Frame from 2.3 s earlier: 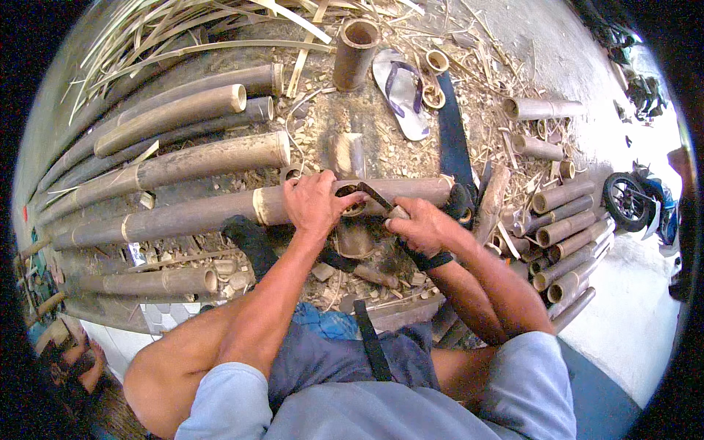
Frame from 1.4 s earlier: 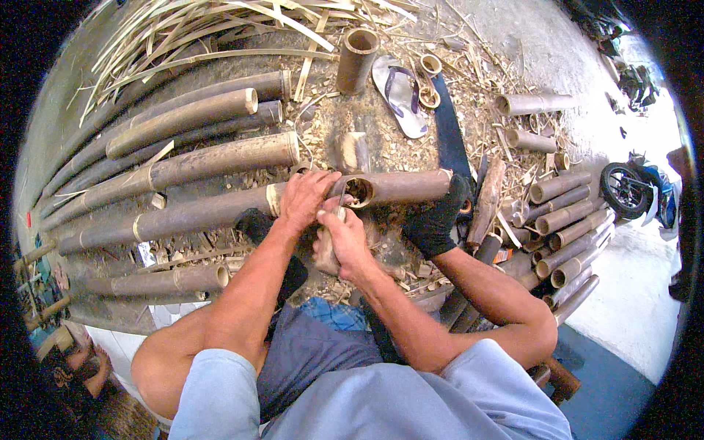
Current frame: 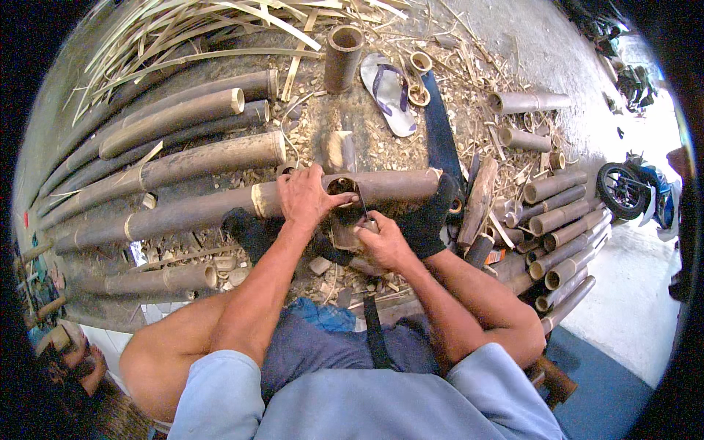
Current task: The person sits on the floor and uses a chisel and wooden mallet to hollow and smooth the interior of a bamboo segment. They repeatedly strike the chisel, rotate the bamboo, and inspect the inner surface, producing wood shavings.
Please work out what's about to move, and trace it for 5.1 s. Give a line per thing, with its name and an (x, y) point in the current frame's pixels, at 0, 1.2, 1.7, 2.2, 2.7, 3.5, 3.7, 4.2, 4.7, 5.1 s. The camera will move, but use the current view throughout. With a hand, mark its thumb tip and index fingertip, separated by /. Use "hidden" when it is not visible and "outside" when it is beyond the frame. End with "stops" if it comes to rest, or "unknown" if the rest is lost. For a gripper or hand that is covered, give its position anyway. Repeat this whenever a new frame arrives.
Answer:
curved knife with wooden handle: (366, 218) (310, 210) (372, 246) (397, 119) (313, 156) (404, 194) (390, 177) (302, 174) (420, 139) (420, 145)
left hand: (355, 200)/(318, 178) (315, 195)/(320, 176) (316, 211)/(314, 172) (387, 102)/(385, 124) (285, 155)/(316, 144) (403, 188)/(402, 188) (398, 163)/(389, 167) (311, 179)/(311, 169) (332, 175)/(310, 163) (331, 212)/(313, 172)
right hand: (358, 232)/(359, 227) (320, 173)/(309, 181) (361, 237)/(361, 227) (421, 99)/(409, 93) (273, 146)/(286, 138) (414, 177)/(414, 175) (408, 150)/(404, 148) (270, 172)/(277, 168) (447, 96)/(438, 100) (448, 122)/(446, 129)

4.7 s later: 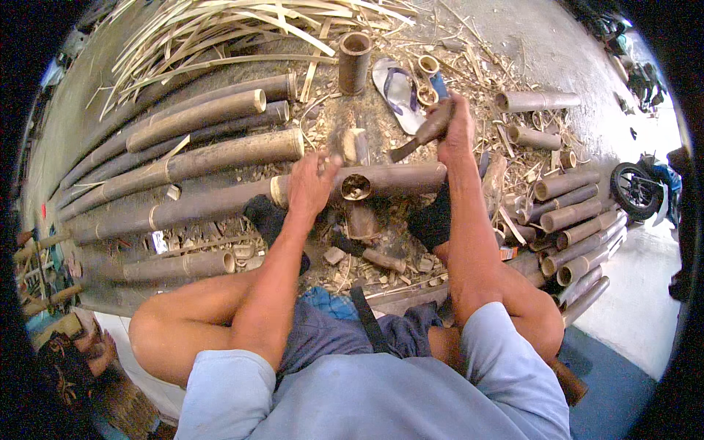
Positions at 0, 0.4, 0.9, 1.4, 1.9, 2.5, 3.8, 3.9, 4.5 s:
chisel with wooden handle: (373, 255) (373, 255) (373, 255) (373, 255) (373, 255) (373, 255) (300, 21) (297, 22) (336, 139)
thick wooden club mallet: (494, 187) (494, 187) (494, 187) (494, 187) (494, 187) (494, 187) (511, 199) (519, 200) (512, 188)
long bamboo pole with a carved hole: (260, 195) (262, 192) (263, 192) (218, 196) (242, 199) (265, 195) stops
left hand: (346, 169)/(326, 159) (346, 205)/(329, 167) (338, 198)/(325, 160) (307, 184)/(300, 146) (322, 202)/(308, 158) (374, 186)/(366, 148) (296, 6)/(297, 13) (288, 8)/(292, 15) (353, 123)/(342, 123)
right hand: (450, 93)/(443, 98) (457, 120)/(456, 128) (622, 148)/(617, 142) (458, 296)/(461, 295) (475, 318)/(476, 320) (488, 303)/(492, 300) (508, 198)/(523, 179) (511, 200)/(526, 184) (520, 203)/(489, 198)

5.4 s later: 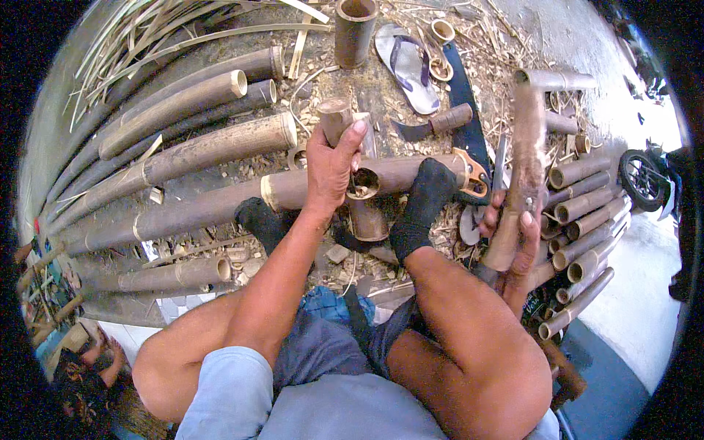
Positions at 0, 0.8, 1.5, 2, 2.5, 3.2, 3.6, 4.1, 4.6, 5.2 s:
chisel with wooden handle: (341, 137) (321, 135) (346, 142) (340, 143) (344, 179) (362, 133) (358, 142) (367, 149) (368, 189) (343, 143)
thick wooden club mallet: (521, 176) (462, 142) (427, 126) (439, 72) (337, 149) (455, 128) (443, 113) (470, 84) (393, 181) (431, 155)
left hand: (363, 125)/(354, 126) (302, 110)/(313, 120) (360, 123)/(358, 135) (365, 137)/(355, 137) (371, 175)/(361, 158) (387, 133)/(374, 128) (387, 138)/(375, 140) (395, 161)/(387, 150) (410, 198)/(403, 178) (369, 142)/(362, 140)
right hand: (527, 212)/(507, 185) (457, 203)/(464, 171) (438, 201)/(455, 155) (417, 141)/(438, 80) (391, 216)/(389, 129) (460, 203)/(482, 146) (458, 203)/(483, 135) (449, 162)/(469, 99) (433, 252)/(450, 172) (445, 235)/(467, 169)

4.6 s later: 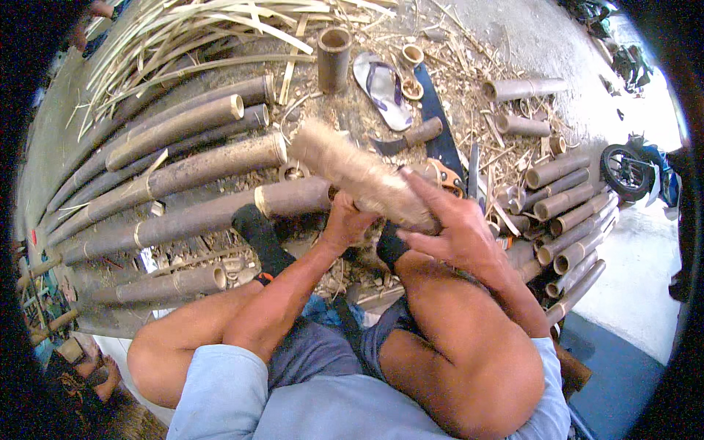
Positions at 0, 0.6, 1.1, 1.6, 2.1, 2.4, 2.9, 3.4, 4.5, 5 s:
chisel with wooden handle: (352, 201) (328, 161) (345, 157) (345, 156) (350, 174) (356, 192) (336, 149) (326, 160) (328, 195) (329, 168)
thick wooden club mallet: (365, 178) (399, 158) (421, 144) (406, 100) (367, 143) (368, 158) (409, 146) (405, 142) (342, 176) (392, 124)
left hand: (387, 203)/(380, 186) (349, 155)/(343, 154) (370, 157)/(359, 160) (368, 157)/(358, 155) (375, 180)/(368, 170) (377, 200)/(371, 180) (356, 146)/(347, 144) (342, 149)/(337, 151) (357, 192)/(348, 172) (352, 169)/(343, 165)
right hand: (405, 237)/(412, 166) (417, 227)/(432, 167) (429, 210)/(452, 153) (410, 180)/(426, 125) (401, 204)/(411, 137) (404, 223)/(417, 150) (420, 214)/(441, 156) (420, 208)/(440, 151) (387, 231)/(381, 162) (408, 206)/(434, 140)

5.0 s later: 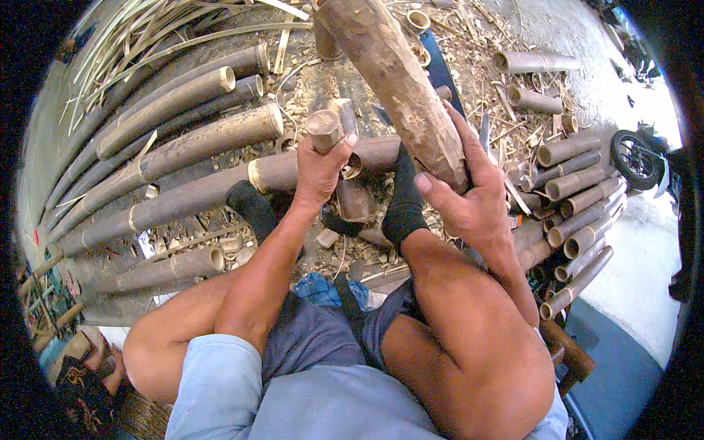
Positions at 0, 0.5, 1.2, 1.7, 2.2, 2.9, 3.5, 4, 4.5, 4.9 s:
chisel with wooden handle: (328, 139) (328, 147) (333, 171) (408, 159) (401, 153) (390, 151) (403, 166) (391, 171) (390, 164) (398, 174)
thick wooden club mallet: (398, 88) (344, 123) (335, 130) (489, 118) (527, 104) (462, 125) (477, 137) (470, 139) (490, 136) (465, 145)
left hand: (354, 138)/(343, 134) (354, 141)/(347, 132) (364, 173)/(357, 151) (429, 171)/(416, 145) (420, 163)/(402, 143) (408, 154)/(387, 134) (421, 173)/(406, 148) (405, 176)/(393, 162) (409, 169)/(392, 154) (411, 184)/(398, 165)
right hand: (417, 180)/(446, 106) (398, 178)/(397, 101) (398, 215)/(399, 120) (475, 181)/(496, 141) (521, 177)/(527, 152) (460, 184)/(477, 145) (470, 199)/(489, 157) (451, 202)/(476, 154) (463, 207)/(489, 161) (459, 213)/(481, 164)

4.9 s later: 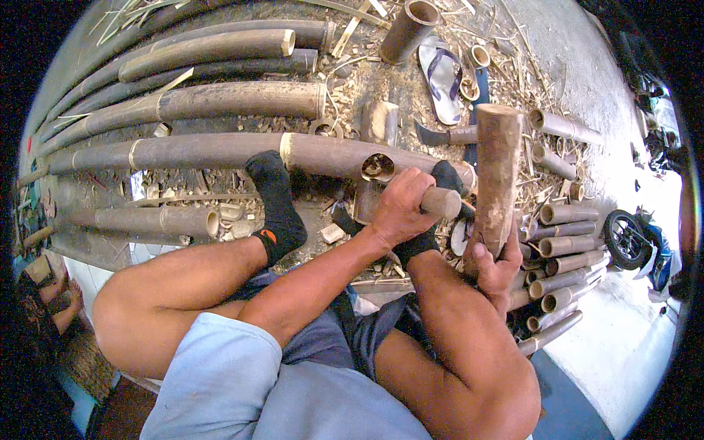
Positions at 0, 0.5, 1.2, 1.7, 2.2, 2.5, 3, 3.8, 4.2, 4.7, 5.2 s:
chisel with wooden handle: (425, 194) (407, 138) (346, 145) (348, 83) (430, 200) (418, 193) (417, 195) (407, 178) (412, 197) (408, 195) hidden
thick wooden club mallet: (495, 187) (484, 200) (446, 225) (447, 237) (538, 230) (525, 219) (532, 214) (545, 185) (511, 196) (506, 193) (421, 197)
left hand: (432, 206)/(428, 185) (433, 153)/(420, 129) (334, 165)/(351, 140) (373, 94)/(358, 84) (438, 216)/(453, 178) (428, 209)/(432, 183) (424, 214)/(432, 186) (424, 194)/(418, 168) (419, 213)/(428, 185) (420, 206)/(419, 182) (367, 170)/(377, 161)
right hand: (473, 246)/(502, 207) (465, 239)/(485, 218) (447, 304)/(464, 296) (463, 290)/(484, 276) (502, 271)/(519, 252) (495, 277)/(523, 243) (494, 279)/(518, 239) (486, 231)/(502, 211) (474, 250)/(489, 224) (471, 254)/(487, 222) (438, 260)/(468, 190)

